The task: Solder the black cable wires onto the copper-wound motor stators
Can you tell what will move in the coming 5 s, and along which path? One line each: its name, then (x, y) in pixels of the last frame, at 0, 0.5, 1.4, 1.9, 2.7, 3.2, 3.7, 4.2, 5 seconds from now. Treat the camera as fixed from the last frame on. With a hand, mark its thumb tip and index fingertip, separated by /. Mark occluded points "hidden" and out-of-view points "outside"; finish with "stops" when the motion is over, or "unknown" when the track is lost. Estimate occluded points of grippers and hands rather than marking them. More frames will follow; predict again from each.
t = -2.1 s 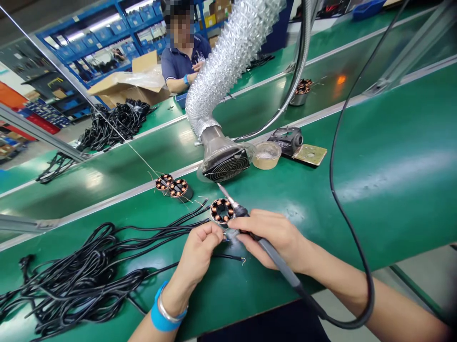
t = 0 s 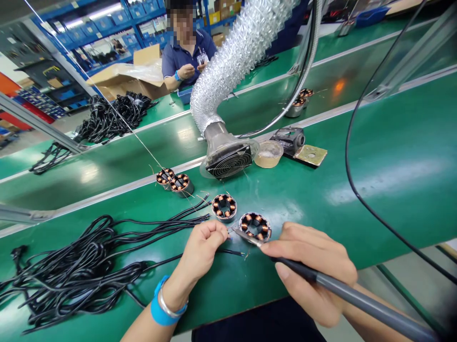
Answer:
grey soldering iron: (325, 280) (328, 278) (267, 252) (267, 259) (272, 252) (266, 260) (270, 256) (340, 265) (330, 281)
right hand: (282, 263)/(263, 256) (285, 261)/(265, 254) (242, 234)/(230, 238) (246, 239)/(231, 240) (247, 232)/(243, 235) (245, 238)/(238, 235) (245, 234)/(240, 229) (291, 251)/(276, 239) (285, 262)/(271, 253)

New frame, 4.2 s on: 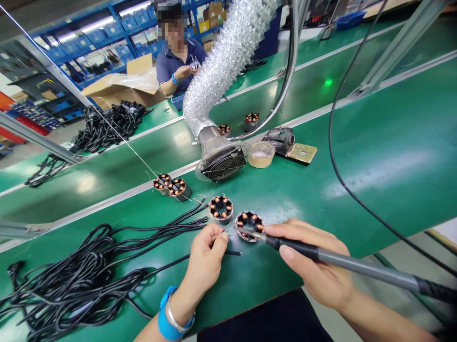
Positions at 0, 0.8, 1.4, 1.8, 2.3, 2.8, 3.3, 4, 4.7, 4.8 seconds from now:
grey soldering iron: (327, 256) (319, 271) (321, 289) (327, 286) (329, 218) (314, 188) (257, 236) (264, 234) (264, 232) (274, 240)
copper-wound motor stator: (250, 226) (250, 226) (250, 226) (250, 226) (250, 226) (250, 226) (249, 226) (248, 225) (252, 231) (265, 244)
black power cable: (224, 233) (223, 234) (224, 235) (224, 234) (223, 235) (222, 234) (218, 232) (221, 226) (219, 263) (219, 263)
left hand: (229, 232)/(222, 244) (229, 233)/(224, 245) (227, 234)/(222, 245) (226, 233)/(222, 244) (227, 234)/(223, 245) (228, 233)/(223, 246) (229, 238)/(222, 240) (223, 226)/(220, 236) (207, 224)/(200, 227) (203, 216)/(203, 217)
right hand: (284, 246)/(269, 235) (278, 257)/(264, 249) (282, 269)/(263, 260) (285, 267)/(268, 255) (292, 203)/(286, 195) (289, 172)/(289, 158) (242, 229)/(232, 232) (246, 233)/(239, 228) (253, 239)/(243, 226) (263, 253)/(252, 233)

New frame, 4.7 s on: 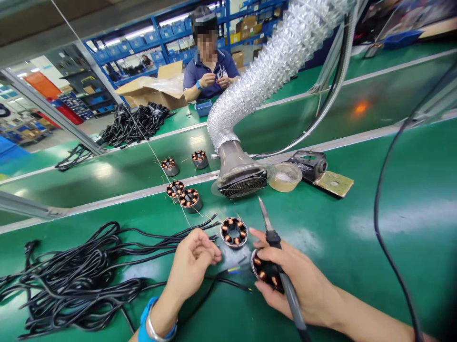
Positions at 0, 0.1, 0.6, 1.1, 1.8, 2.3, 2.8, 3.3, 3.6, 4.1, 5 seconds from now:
grey soldering iron: (284, 276) (298, 290) (300, 258) (304, 260) (305, 264) (304, 263) (328, 269) (295, 277) (292, 267) (287, 272) (285, 265)
copper-wound motor stator: (269, 269) (283, 290) (300, 317) stops
copper-wound motor stator: (233, 233) (233, 233) (268, 252) stops
black power cable: (231, 282) (231, 282) (231, 282) (231, 282) (231, 282) (228, 284) (247, 277) (247, 261) (245, 255) (243, 256) (240, 252)
left hand: (217, 248)/(209, 250) (214, 237)/(213, 237) (225, 240)/(234, 245) (255, 227)/(248, 242) (258, 261)/(250, 267) (235, 285)/(231, 281) (247, 281)/(238, 283) (243, 248)/(248, 264) (244, 247)/(246, 266) (242, 254)/(243, 268) (241, 252)/(236, 260)
right hand: (269, 280)/(260, 262) (280, 301)/(271, 275) (272, 270)/(272, 235) (276, 265)/(280, 238) (276, 267)/(278, 238) (277, 267)/(279, 239) (276, 264)/(278, 239) (261, 260)/(259, 253) (258, 255)/(257, 241) (255, 259)/(254, 246) (253, 246)/(245, 244)

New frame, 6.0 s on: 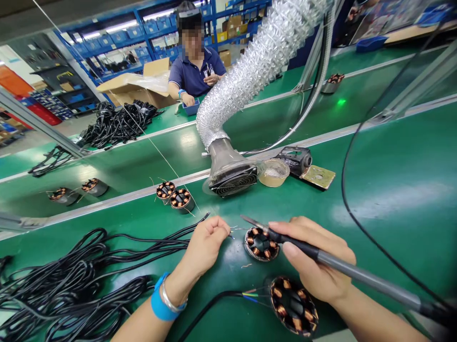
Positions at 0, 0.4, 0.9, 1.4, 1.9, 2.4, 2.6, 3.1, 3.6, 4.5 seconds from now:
grey soldering iron: (327, 259) (323, 253) (313, 269) (321, 286) (314, 281) (312, 280) (313, 281) (319, 277) (319, 277) (279, 261)
left hand: (227, 231)/(226, 237) (228, 230)/(227, 237) (229, 230)/(229, 239) (230, 231)/(229, 239) (229, 231)/(229, 238) (229, 231)/(230, 238) (229, 230)/(229, 237) (229, 231)/(229, 238) (229, 231)/(229, 238) (238, 236)/(233, 246)
right hand: (286, 242)/(273, 227) (281, 240)/(272, 234) (278, 253)/(263, 245) (285, 265)/(267, 255) (280, 264)/(262, 253) (280, 262)/(262, 252) (280, 263)/(262, 253) (285, 261)/(269, 249) (284, 260)/(267, 246) (250, 239)/(236, 235)

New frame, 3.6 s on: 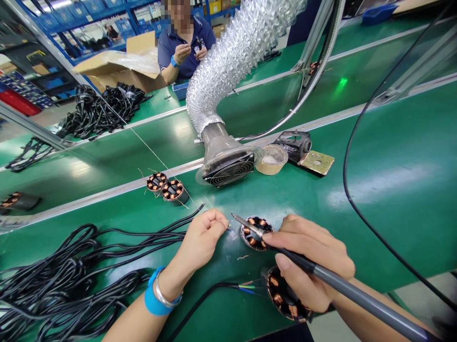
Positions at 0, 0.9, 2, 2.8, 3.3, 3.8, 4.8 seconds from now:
grey soldering iron: (321, 273) (276, 254) (289, 257) (341, 249) (340, 300) (354, 291) (282, 266)
black power cable: (227, 224) (229, 232) (232, 232) (231, 231) (231, 232) (233, 232) (234, 239)
left hand: (224, 222)/(224, 230) (233, 228)/(228, 238) (234, 228)/(225, 239) (230, 230)/(225, 239) (230, 229)/(226, 240) (231, 230)/(227, 242) (237, 234)/(231, 251)
right hand: (283, 253)/(264, 240) (246, 232)/(231, 229) (262, 233)/(249, 228) (292, 242)/(280, 234) (295, 276)/(274, 267) (303, 272)/(285, 258) (253, 243)/(237, 242)

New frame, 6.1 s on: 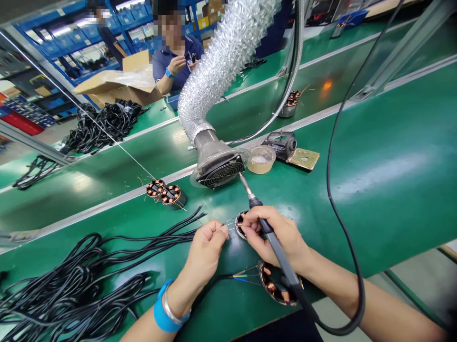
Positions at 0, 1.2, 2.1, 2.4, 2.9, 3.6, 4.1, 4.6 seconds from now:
grey soldering iron: (276, 246) (323, 260) (328, 286) (328, 287) (327, 288) (340, 263) (318, 193) (266, 241)
left hand: (231, 225)/(223, 240) (228, 233)/(225, 249) (229, 234)/(227, 250) (229, 235)/(226, 251) (229, 235)/(225, 251) (230, 235)/(225, 252) (230, 235)/(225, 251) (229, 229)/(226, 243)
right hand: (249, 226)/(245, 221) (284, 253)/(270, 243) (290, 273)/(271, 260) (288, 272)/(269, 262) (286, 273)/(267, 263) (297, 243)/(283, 233) (290, 179)/(288, 164) (244, 230)/(233, 229)

